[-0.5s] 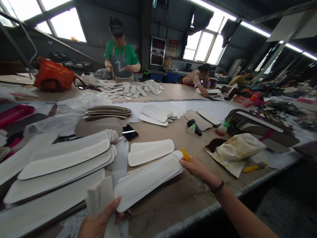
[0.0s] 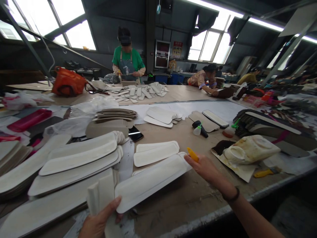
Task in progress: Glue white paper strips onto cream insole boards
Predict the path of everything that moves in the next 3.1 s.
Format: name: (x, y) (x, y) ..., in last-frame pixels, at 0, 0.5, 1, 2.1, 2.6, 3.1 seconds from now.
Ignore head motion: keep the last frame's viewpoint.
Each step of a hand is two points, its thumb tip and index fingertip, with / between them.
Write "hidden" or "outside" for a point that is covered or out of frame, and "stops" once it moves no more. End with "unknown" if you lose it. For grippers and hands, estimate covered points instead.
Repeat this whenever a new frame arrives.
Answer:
yellow-handled glue brush: (194, 157) (194, 173) (195, 141) (170, 167) (175, 160) (179, 154)
bundle of white paper strips: (103, 200) (107, 204) (118, 191) (121, 195) (120, 191) (103, 197)
cream insole board: (153, 181) (154, 182) (161, 171) (157, 174) stops
left hand: (122, 196)/(119, 209) (123, 197)/(121, 201) (134, 182)/(131, 188) (135, 190)/(133, 193) (134, 193)/(134, 196) (134, 191)/(133, 196)
right hand: (186, 156)/(190, 162) (182, 161)/(189, 168) (183, 133)/(183, 143) (163, 166)/(167, 169) unknown

